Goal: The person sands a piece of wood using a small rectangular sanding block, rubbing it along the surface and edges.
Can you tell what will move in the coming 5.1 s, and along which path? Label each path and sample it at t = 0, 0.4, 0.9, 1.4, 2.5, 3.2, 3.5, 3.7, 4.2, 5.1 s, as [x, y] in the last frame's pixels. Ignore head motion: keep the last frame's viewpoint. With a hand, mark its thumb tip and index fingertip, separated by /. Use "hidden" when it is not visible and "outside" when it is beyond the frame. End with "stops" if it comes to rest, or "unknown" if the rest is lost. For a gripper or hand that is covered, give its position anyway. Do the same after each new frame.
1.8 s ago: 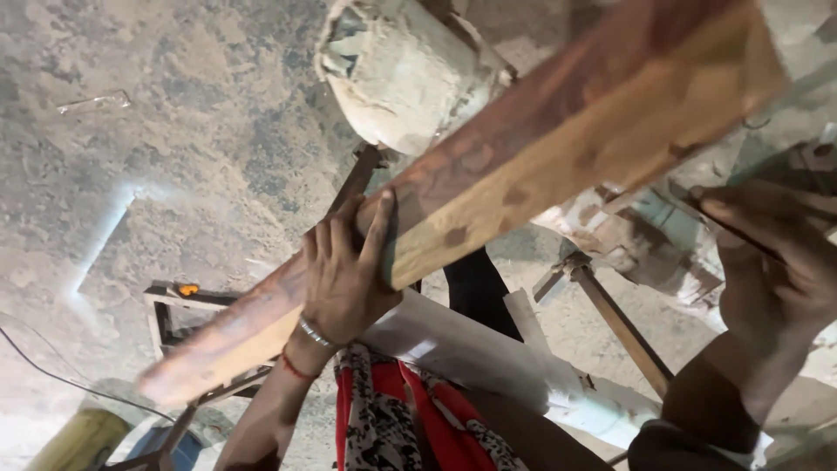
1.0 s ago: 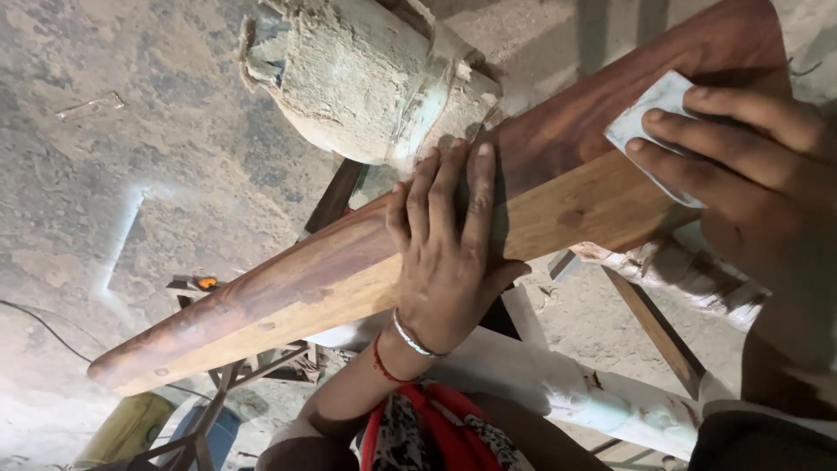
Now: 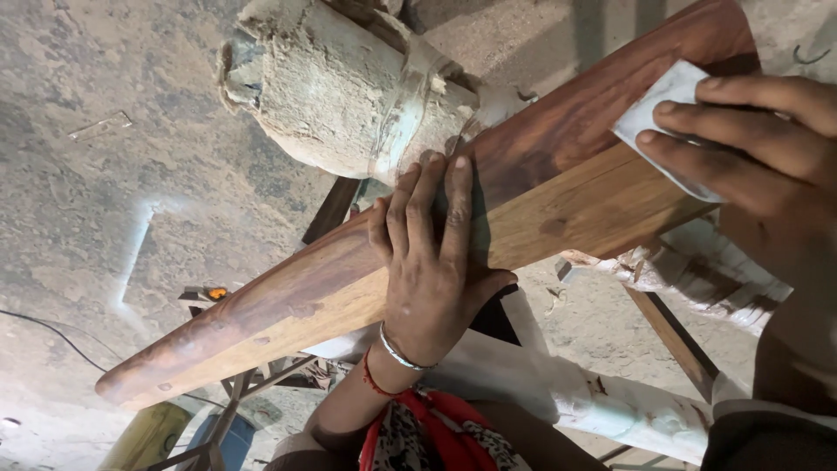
small grey rectangular sanding block: [670, 124] [683, 103] [677, 112] [652, 183] [602, 207] [635, 202] [643, 191] [653, 191] [680, 177] [727, 153]
right hand: [693, 159]/[650, 138] [700, 147]/[666, 119] [699, 107]/[687, 76] [629, 210]/[646, 186] [588, 227]/[586, 208] [618, 219]/[618, 203] [625, 212]/[628, 198] [621, 255]/[640, 200] [637, 247]/[661, 189] [731, 183]/[711, 162]

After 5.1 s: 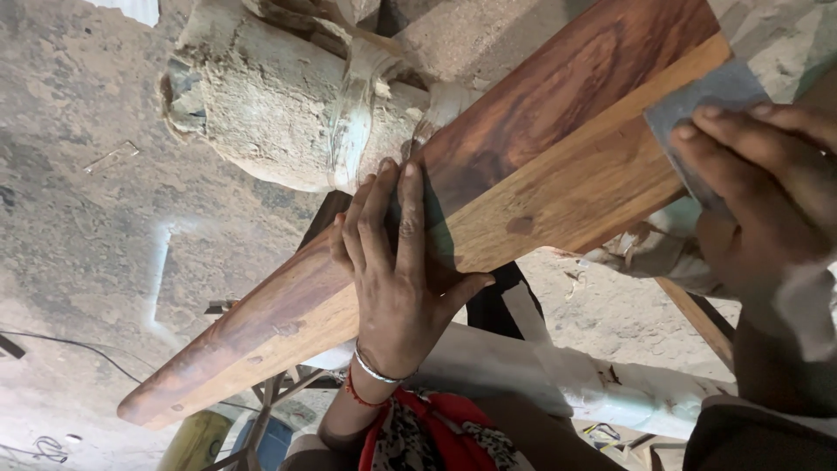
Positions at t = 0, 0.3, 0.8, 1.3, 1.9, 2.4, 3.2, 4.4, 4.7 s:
long tapered two-tone wooden plank: [416, 238] [414, 240] [418, 238] [413, 240] [419, 241] [418, 240] [418, 230] [418, 229] [443, 214]
small grey rectangular sanding block: [706, 128] [721, 127] [760, 106] [780, 108] [740, 117] [639, 170] [632, 211] [632, 226] [632, 312]
left hand: [497, 286]/[410, 172] [497, 287]/[408, 174] [498, 287]/[408, 174] [494, 285]/[406, 175] [501, 283]/[415, 177] [496, 288]/[416, 175] [454, 299]/[360, 207] [422, 312]/[325, 244] [230, 321]/[151, 314]
right hand: [716, 161]/[689, 140] [723, 158]/[704, 137] [766, 142]/[728, 123] [796, 150]/[778, 121] [749, 128]/[744, 99] [628, 191]/[641, 167] [639, 249]/[634, 219] [645, 239]/[629, 216] [624, 310]/[612, 294]

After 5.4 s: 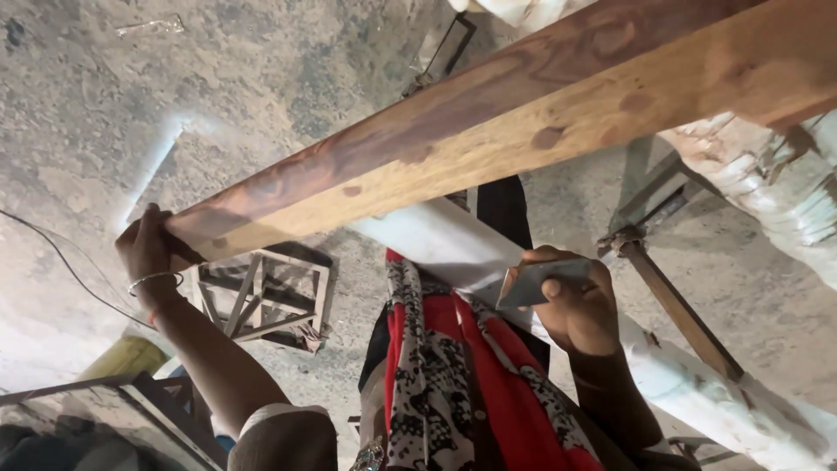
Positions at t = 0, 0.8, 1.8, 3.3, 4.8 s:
long tapered two-tone wooden plank: [517, 118] [522, 143] [518, 99] [578, 163] [546, 196]
small grey rectangular sanding block: [543, 281] [464, 315] [463, 299] [661, 242] [638, 237]
left hand: [149, 212]/[167, 223] [153, 259]/[176, 250] [169, 234]/[203, 228] [241, 220]/[247, 224] [559, 220]/[553, 176]
right hand: [547, 285]/[528, 255] [466, 323]/[448, 296] [461, 306]/[446, 282] [664, 251]/[646, 220] [665, 264]/[638, 222]

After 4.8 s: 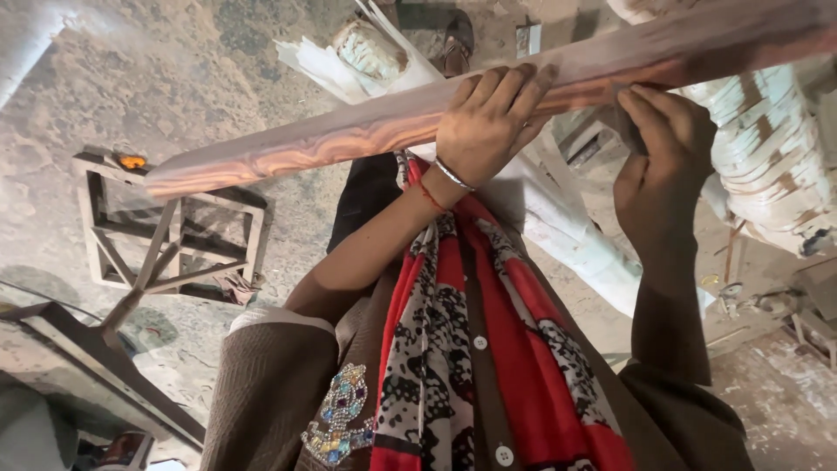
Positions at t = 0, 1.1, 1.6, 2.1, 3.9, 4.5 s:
long tapered two-tone wooden plank: [536, 89] [539, 82] [507, 88] [493, 94] [531, 64] [544, 54]
small grey rectangular sanding block: [628, 120] [618, 137] [554, 167] [507, 180] hidden [553, 115]
left hand: [543, 119]/[548, 61] [542, 113]/[551, 56] [471, 121]/[462, 66] [303, 156]/[227, 133] [274, 107]/[291, 105] [331, 91]/[331, 90]
right hand: [649, 147]/[631, 101] [637, 159]/[616, 115] [564, 180]/[547, 147] [516, 188]/[493, 164] [787, 65]/[767, 34] [559, 134]/[550, 104]

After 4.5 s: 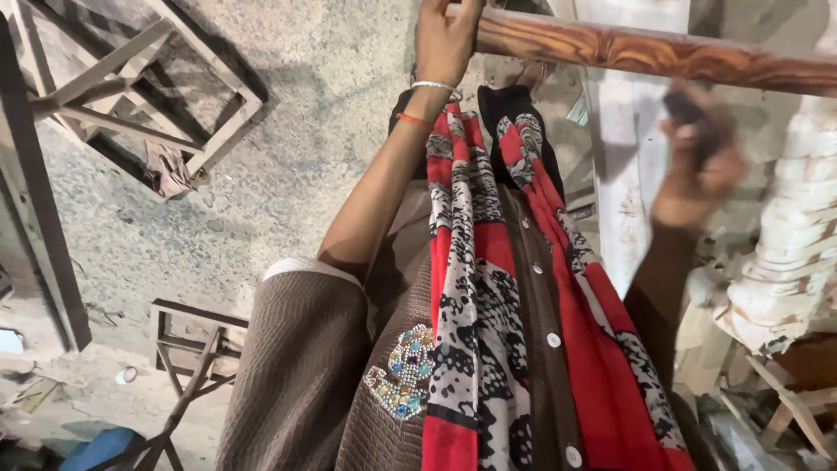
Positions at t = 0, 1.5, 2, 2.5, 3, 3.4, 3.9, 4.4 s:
long tapered two-tone wooden plank: [706, 60] [715, 51] [722, 49] [728, 51] [721, 54] [725, 67] [714, 85] [708, 69]
small grey rectangular sanding block: [688, 118] [576, 92] [598, 81] [595, 91] [591, 103] [653, 146] [617, 142] [606, 115]
left hand: outside [521, 53]/outside [521, 53]/outside [522, 53]/outside outside [467, 13]/[471, 2] outside [547, 82]/[580, 12]
right hand: [686, 138]/[688, 108] [576, 119]/[580, 74] [600, 116]/[608, 57] [596, 129]/[600, 71] [600, 129]/[602, 91] [670, 164]/[668, 142] [612, 159]/[624, 127] [592, 142]/[606, 107]

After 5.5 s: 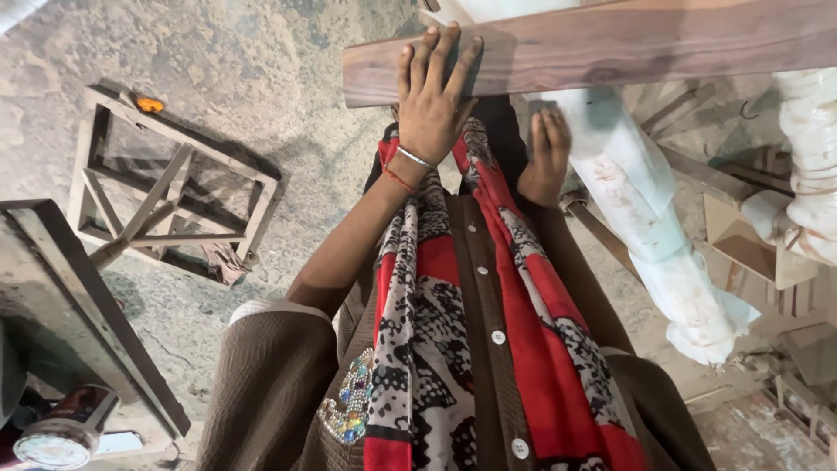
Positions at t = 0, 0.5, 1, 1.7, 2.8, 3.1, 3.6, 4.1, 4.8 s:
small grey rectangular sanding block: [541, 120] [544, 106] [546, 109] [546, 141] [590, 102] [572, 110] [603, 99] [591, 105] [584, 109]
left hand: [474, 99]/[476, 37] [473, 97]/[475, 36] [473, 97]/[475, 37] [456, 109]/[459, 57] [391, 105]/[390, 40] [393, 104]/[387, 40] [393, 104]/[386, 40] [391, 106]/[383, 38] [385, 110]/[379, 45]
right hand: [536, 140]/[532, 113] [544, 130]/[542, 97] [549, 141]/[544, 105] [555, 150]/[554, 131] [588, 125]/[585, 89] [569, 125]/[571, 97] [613, 121]/[606, 89] [595, 126]/[585, 94] [590, 134]/[576, 97]

